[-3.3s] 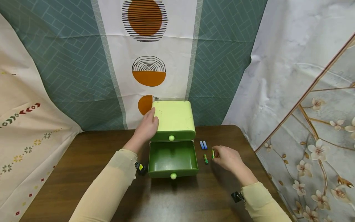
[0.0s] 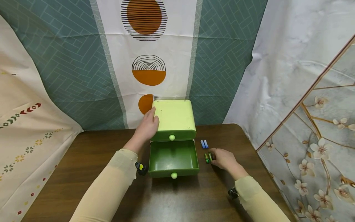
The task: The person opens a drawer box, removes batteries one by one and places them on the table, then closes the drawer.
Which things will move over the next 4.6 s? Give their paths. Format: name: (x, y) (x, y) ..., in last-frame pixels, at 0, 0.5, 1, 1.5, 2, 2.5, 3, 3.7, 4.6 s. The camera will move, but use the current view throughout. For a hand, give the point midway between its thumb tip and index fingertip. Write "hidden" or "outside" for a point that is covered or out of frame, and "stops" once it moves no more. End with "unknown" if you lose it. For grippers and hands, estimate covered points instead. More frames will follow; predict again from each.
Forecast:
right hand: (209, 158) (208, 156) (203, 154) (198, 157) (192, 161) (186, 166) (181, 174) (176, 180) (173, 179)

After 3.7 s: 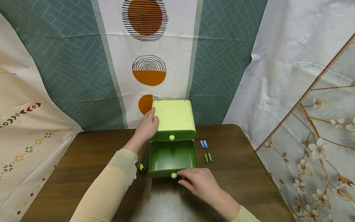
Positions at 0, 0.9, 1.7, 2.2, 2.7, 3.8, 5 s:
green drawer with round knob: (173, 160) (173, 160) (173, 160) (173, 160) (172, 159) (172, 153) (172, 149)
right hand: (176, 180) (173, 179) (173, 178) (172, 177) (172, 176) (170, 163) (170, 150)

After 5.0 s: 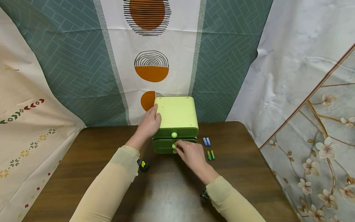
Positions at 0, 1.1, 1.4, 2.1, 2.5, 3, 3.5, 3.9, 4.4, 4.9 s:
right hand: (173, 147) (173, 149) (174, 151) (174, 154) (173, 154) (172, 154) (172, 153) (172, 154) (171, 156) (171, 159)

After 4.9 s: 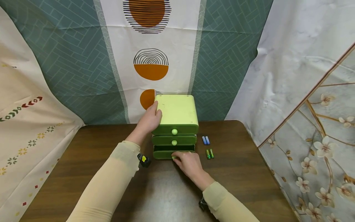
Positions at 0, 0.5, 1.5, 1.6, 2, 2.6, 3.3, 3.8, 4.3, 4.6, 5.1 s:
green drawer with round knob: (174, 152) (174, 155) (175, 159) (174, 159) (175, 160) (175, 163) (176, 165) stops
right hand: (170, 158) (171, 163) (173, 171) (173, 172) (173, 174) (173, 180) (173, 185) (173, 186) (175, 186) (179, 181) (185, 171)

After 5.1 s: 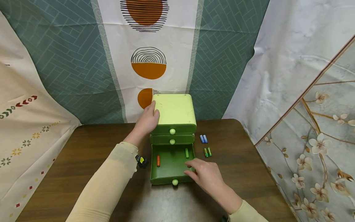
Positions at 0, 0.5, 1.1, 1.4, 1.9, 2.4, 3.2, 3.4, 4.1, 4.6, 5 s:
right hand: (183, 170) (187, 159) (186, 156) stops

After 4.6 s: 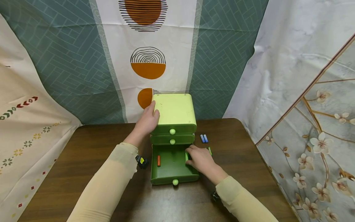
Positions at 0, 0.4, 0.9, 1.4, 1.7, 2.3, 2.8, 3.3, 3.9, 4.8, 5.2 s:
light green battery: (186, 157) (187, 157) (191, 156) (196, 155) (200, 156) (207, 159) (210, 163) (210, 165) stops
right hand: (184, 158) (184, 158) (189, 157) (194, 156) (198, 157) (205, 159) (208, 164) (208, 167) stops

